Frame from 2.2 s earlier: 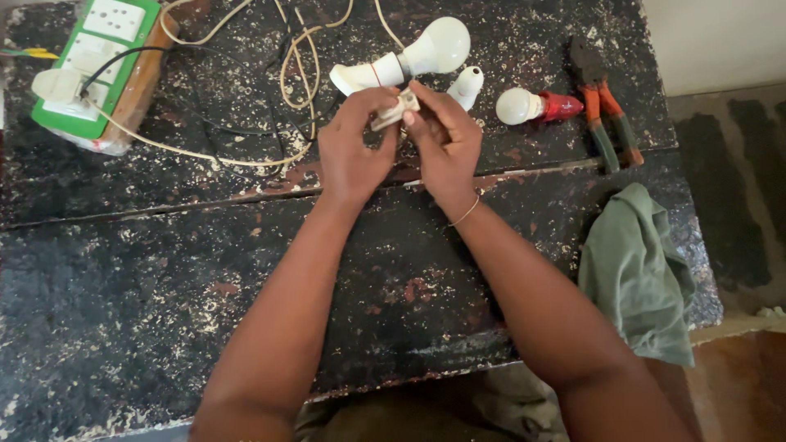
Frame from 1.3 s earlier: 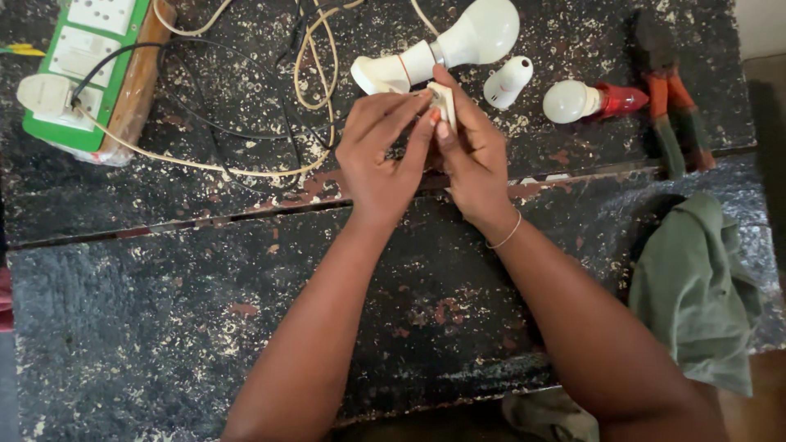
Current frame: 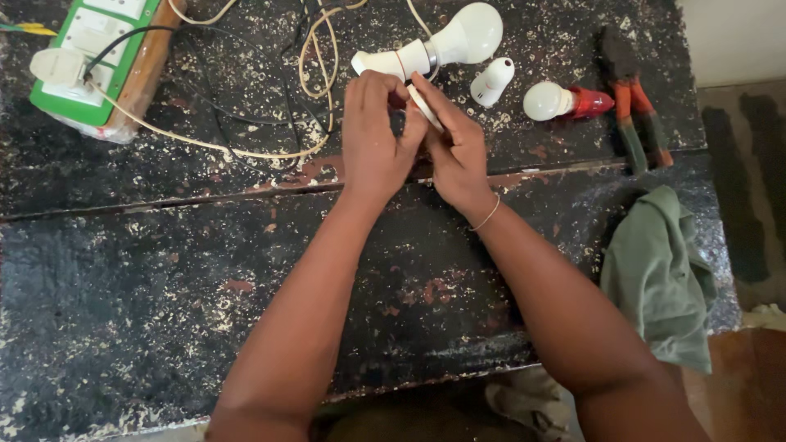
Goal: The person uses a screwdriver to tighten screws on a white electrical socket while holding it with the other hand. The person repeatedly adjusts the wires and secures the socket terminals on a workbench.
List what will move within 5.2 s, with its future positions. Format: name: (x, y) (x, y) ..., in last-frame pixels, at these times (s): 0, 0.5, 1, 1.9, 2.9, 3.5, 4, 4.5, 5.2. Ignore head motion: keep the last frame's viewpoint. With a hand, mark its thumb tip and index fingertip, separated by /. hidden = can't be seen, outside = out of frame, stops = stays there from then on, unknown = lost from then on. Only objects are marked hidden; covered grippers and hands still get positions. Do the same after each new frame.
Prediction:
small white electrical socket switch: (425, 108) (431, 103) (433, 103) (421, 98) (356, 90) (350, 101) (347, 93) (356, 93) (371, 88)
green-handled screwdriver: hidden hidden hidden (417, 123) (423, 102) (414, 84) (434, 117) (433, 114) (450, 114)
left hand: (417, 106)/(400, 97) (414, 96)/(405, 94) (417, 99)/(409, 88) (402, 93)/(400, 84) (331, 75)/(350, 57) (330, 71)/(350, 71) (319, 63)/(343, 69) (341, 58)/(361, 57) (349, 61)/(373, 81)
right hand: (422, 122)/(418, 78) (423, 114)/(427, 72) (424, 114)/(428, 72) (425, 119)/(430, 73) (431, 108)/(433, 101) (424, 113)/(421, 68) (420, 117)/(434, 106) (420, 116)/(433, 100) (444, 120)/(474, 112)

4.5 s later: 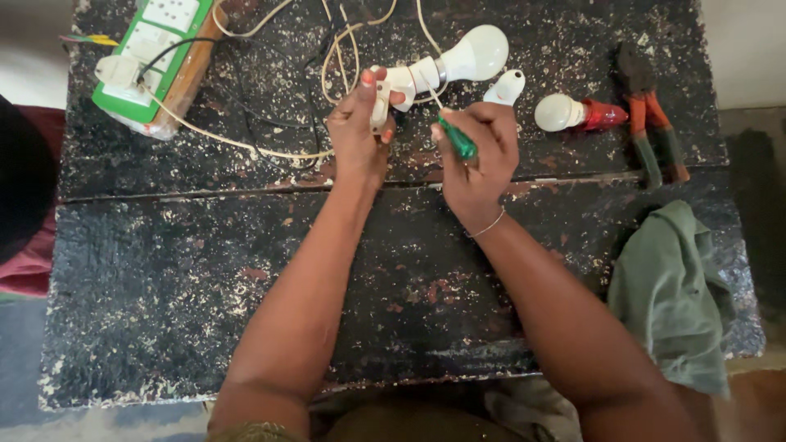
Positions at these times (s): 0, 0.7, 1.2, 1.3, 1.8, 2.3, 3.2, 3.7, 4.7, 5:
small white electrical socket switch: (379, 107) (393, 102) (376, 133) (372, 135) (373, 136) (370, 137) (365, 137) (372, 141) (365, 141) (364, 139)
green-handled screwdriver: (447, 124) (462, 124) (439, 170) (436, 174) (436, 173) (427, 179) (414, 181) (415, 180) (411, 191) (399, 200)
left hand: (366, 75)/(386, 74) (373, 77)/(395, 95) (364, 109)/(373, 115) (357, 102)/(369, 120) (356, 87)/(364, 119) (357, 85)/(363, 121) (349, 86)/(361, 122) (364, 84)/(369, 124) (337, 84)/(364, 127) (336, 87)/(361, 124)
right hand: (435, 126)/(446, 111) (458, 130)/(484, 122) (436, 180)/(460, 171) (434, 183)/(460, 172) (436, 180)/(466, 174) (426, 183)/(453, 177) (410, 187)/(433, 185) (409, 187)/(424, 182) (403, 195)/(424, 192) (390, 204)/(411, 209)

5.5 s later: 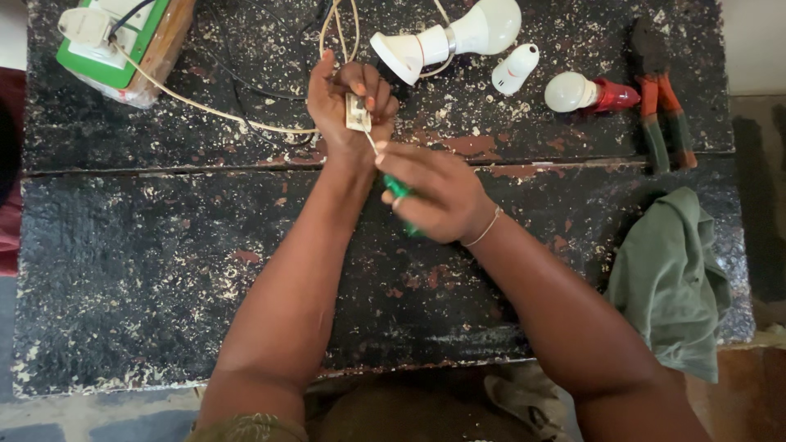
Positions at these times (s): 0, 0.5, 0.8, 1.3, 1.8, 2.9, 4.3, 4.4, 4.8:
green-handled screwdriver: (393, 184) (409, 164) (397, 181) (410, 161) (384, 185) (430, 122) (424, 111) (426, 108) (454, 107)
right hand: (379, 189)/(409, 195) (400, 170)/(424, 167) (387, 186)/(413, 191) (405, 163)/(406, 167) (374, 187)/(393, 204) (441, 116)/(466, 105) (444, 101)/(452, 93) (447, 99)/(452, 92) (472, 109)/(493, 95)

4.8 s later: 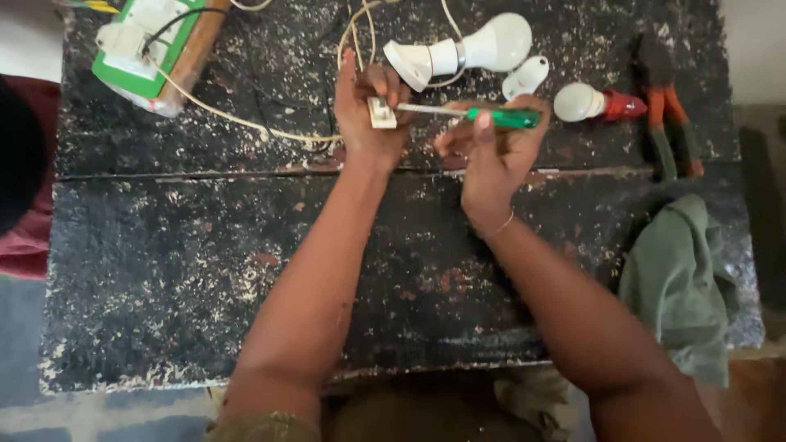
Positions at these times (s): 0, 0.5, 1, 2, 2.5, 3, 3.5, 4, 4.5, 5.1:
small white electrical socket switch: (381, 112) (419, 119) (469, 119) (456, 84) (424, 82) (431, 86) (431, 86) (432, 85) (438, 81) (429, 80)
green-handled screwdriver: (470, 114) (473, 120) (511, 100) (511, 98) (501, 114) (500, 109) (504, 104) (505, 103) (516, 99) (502, 98)
left hand: (344, 55)/(374, 98) (378, 73)/(409, 94) (471, 134)/(462, 96) (459, 92)/(461, 65) (416, 70)/(433, 65) (426, 71)/(432, 60) (424, 72)/(431, 59) (428, 71)/(431, 56) (440, 75)/(436, 54) (428, 73)/(425, 49)
right hand: (489, 116)/(508, 103) (466, 128)/(489, 117) (502, 106)/(526, 100) (503, 104)/(525, 95) (496, 120)/(557, 108) (493, 117)/(533, 107) (499, 113)/(538, 106) (501, 110)/(539, 104) (508, 103)/(548, 98) (513, 116)/(522, 102)

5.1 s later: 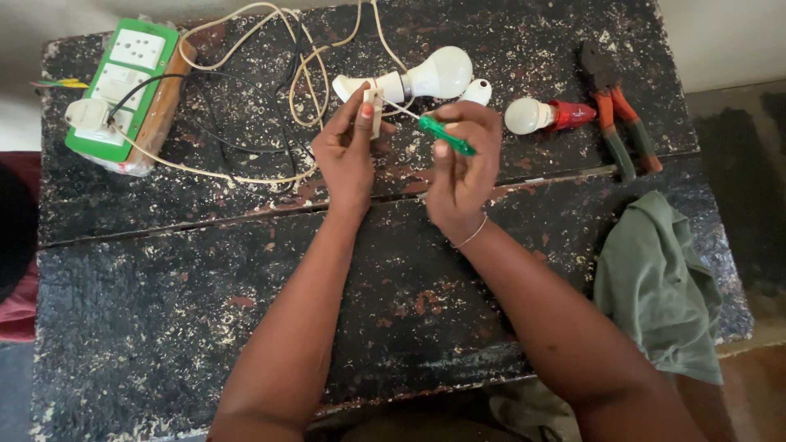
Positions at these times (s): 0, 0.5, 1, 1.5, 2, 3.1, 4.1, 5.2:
small white electrical socket switch: (372, 113) (367, 112) (366, 113) (370, 114) (368, 111) (369, 112) (392, 110) (395, 117)
green-handled screwdriver: (427, 124) (429, 108) (416, 122) (437, 111) (432, 118) (430, 116) (446, 109) (461, 109)
left hand: (368, 107)/(365, 85) (357, 104)/(365, 87) (354, 105)/(361, 82) (359, 105)/(370, 90) (358, 104)/(365, 86) (358, 103)/(367, 85) (384, 108)/(388, 85) (384, 104)/(396, 91)
right hand: (443, 139)/(447, 125) (454, 129)/(486, 81) (437, 136)/(453, 99) (453, 126)/(480, 116) (445, 131)/(469, 120) (446, 129)/(465, 117) (473, 115)/(489, 71) (488, 112)/(501, 79)

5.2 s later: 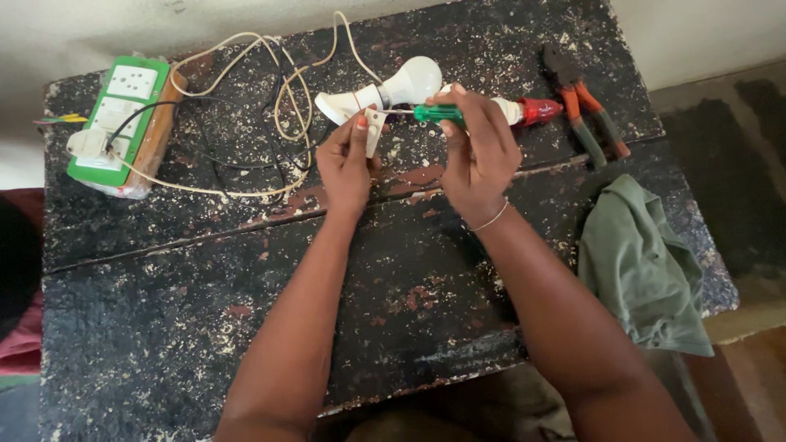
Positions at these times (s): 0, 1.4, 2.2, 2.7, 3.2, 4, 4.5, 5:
small white electrical socket switch: (372, 131) (364, 136) (367, 135) (375, 138) (372, 136) (376, 136) (379, 134) (392, 136)
green-handled screwdriver: (422, 113) (409, 123) (409, 125) (420, 120) (418, 124) (418, 126) (420, 124) (424, 124)
left hand: (360, 120)/(372, 108) (347, 122)/(366, 123) (349, 122)/(364, 125) (358, 123)/(372, 123) (355, 123)/(372, 120) (357, 121)/(372, 122) (366, 124)/(384, 118) (384, 129)/(393, 115)
right hand: (447, 114)/(453, 83) (437, 120)/(422, 97) (437, 121)/(421, 105) (435, 116)/(446, 90) (429, 124)/(444, 100) (425, 128)/(442, 101) (429, 122)/(442, 102) (423, 127)/(434, 106)

